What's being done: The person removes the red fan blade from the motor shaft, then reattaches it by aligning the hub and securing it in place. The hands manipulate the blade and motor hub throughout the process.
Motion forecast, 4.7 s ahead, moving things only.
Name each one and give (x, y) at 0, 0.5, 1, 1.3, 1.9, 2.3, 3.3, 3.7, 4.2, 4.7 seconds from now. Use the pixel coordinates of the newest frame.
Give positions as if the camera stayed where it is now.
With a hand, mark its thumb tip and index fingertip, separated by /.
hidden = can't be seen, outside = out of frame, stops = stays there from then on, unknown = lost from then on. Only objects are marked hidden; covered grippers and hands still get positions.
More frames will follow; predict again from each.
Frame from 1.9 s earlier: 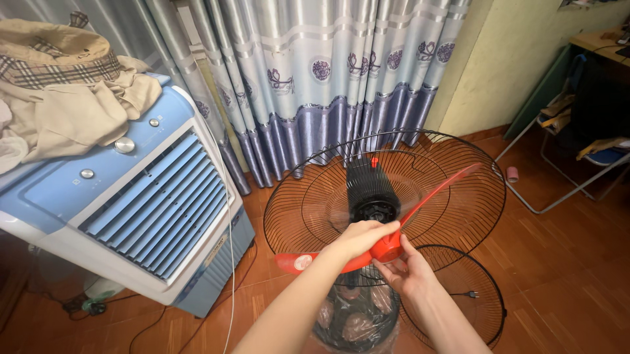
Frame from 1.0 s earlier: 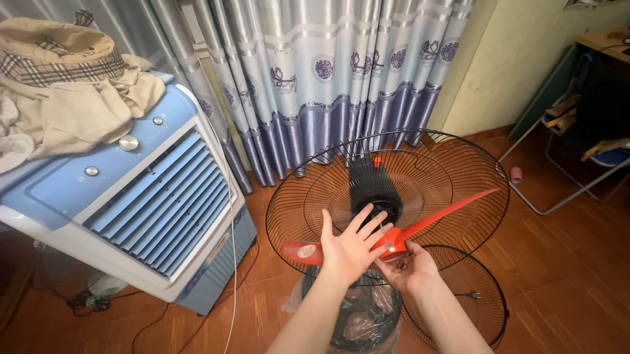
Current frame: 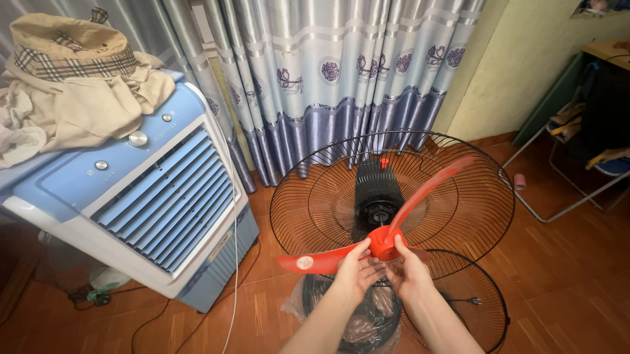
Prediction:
left hand: (366, 240)/(374, 250) (376, 241)/(378, 246) (378, 242)/(380, 246) (377, 242)/(379, 243) (375, 243)/(377, 246) (372, 243)/(371, 243) (373, 225)/(375, 228) (362, 224)/(371, 227) (373, 226)/(378, 232) (381, 230)/(371, 232)
right hand: (400, 237)/(392, 243) (398, 232)/(389, 244) (398, 234)/(389, 243) (396, 234)/(391, 241) (394, 236)/(389, 239) (391, 237)/(389, 240) (388, 240)/(393, 239) (388, 244)/(393, 242) (391, 246)/(393, 245) (396, 244)/(389, 248)

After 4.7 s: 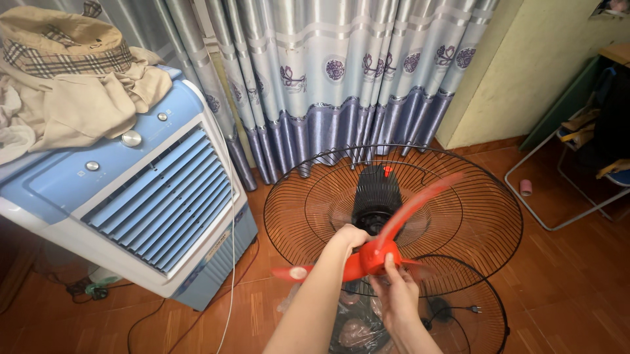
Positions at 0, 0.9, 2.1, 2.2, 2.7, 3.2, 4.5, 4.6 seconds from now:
left hand: (380, 239)/(369, 241) (382, 237)/(367, 231) (392, 274)/(390, 244) (390, 271)/(388, 242) (388, 269)/(384, 241) (381, 264)/(382, 241) (374, 157)/(376, 132) (373, 158)/(377, 133)
right hand: (393, 257)/(386, 260) (403, 252)/(384, 257) (404, 246)/(383, 245) (403, 248)/(383, 246) (391, 255)/(406, 246) (385, 250)/(395, 247) (377, 239)/(397, 234) (376, 242)/(399, 235)

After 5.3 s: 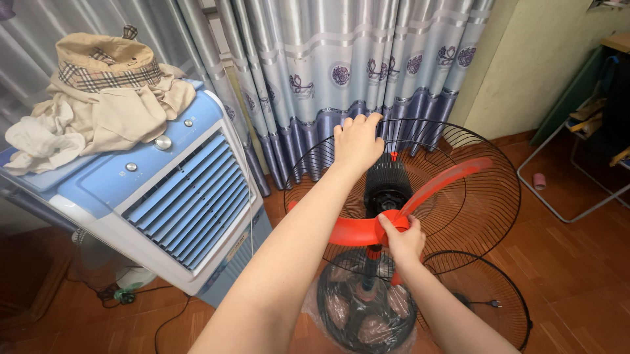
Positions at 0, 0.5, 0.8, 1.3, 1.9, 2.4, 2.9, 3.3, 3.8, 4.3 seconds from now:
left hand: (376, 141)/(378, 117) (376, 147)/(378, 120) (378, 150)/(381, 121) (377, 153)/(380, 123) (374, 149)/(379, 121) (376, 154)/(380, 123) (377, 156)/(383, 125) stops
right hand: (382, 219)/(407, 216) (380, 219)/(408, 219) (382, 224)/(407, 221) (382, 230)/(409, 228) (382, 219)/(405, 230) (390, 216)/(397, 227) (394, 222)/(397, 230) (392, 217)/(396, 233) (393, 216)/(403, 228) (402, 218)/(399, 231)

